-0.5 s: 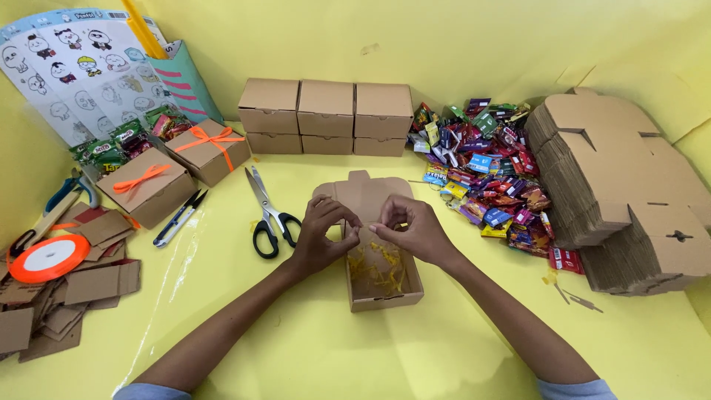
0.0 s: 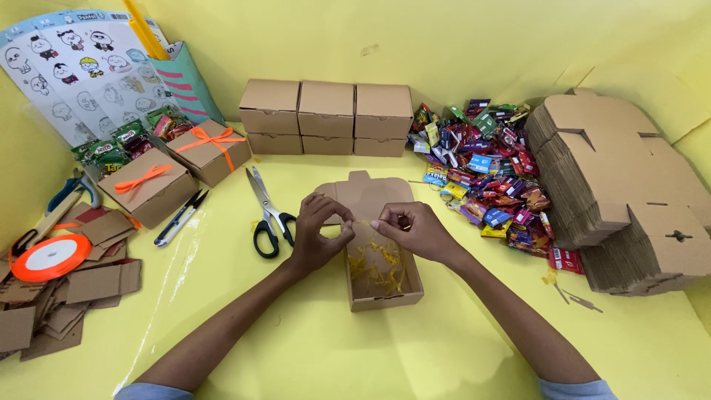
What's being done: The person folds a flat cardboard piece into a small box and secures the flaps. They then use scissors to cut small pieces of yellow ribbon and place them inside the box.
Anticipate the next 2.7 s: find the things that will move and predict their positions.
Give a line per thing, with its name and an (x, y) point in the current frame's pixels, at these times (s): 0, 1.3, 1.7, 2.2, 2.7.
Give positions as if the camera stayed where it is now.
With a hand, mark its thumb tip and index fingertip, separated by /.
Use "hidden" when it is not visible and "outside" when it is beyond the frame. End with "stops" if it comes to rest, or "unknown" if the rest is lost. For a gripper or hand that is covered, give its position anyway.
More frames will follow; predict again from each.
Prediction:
thin yellow ribbon strip: (362, 222) (369, 211) (376, 205) (370, 211) (382, 216)
left hand: (349, 222)/(351, 222) (374, 236)/(363, 189) (375, 226)/(378, 200) (363, 217)/(366, 211) (365, 220)/(370, 214)
right hand: (376, 225)/(381, 232) (376, 221)/(376, 219) (378, 210)/(376, 207) (433, 173)/(431, 178) (394, 207)/(403, 221)

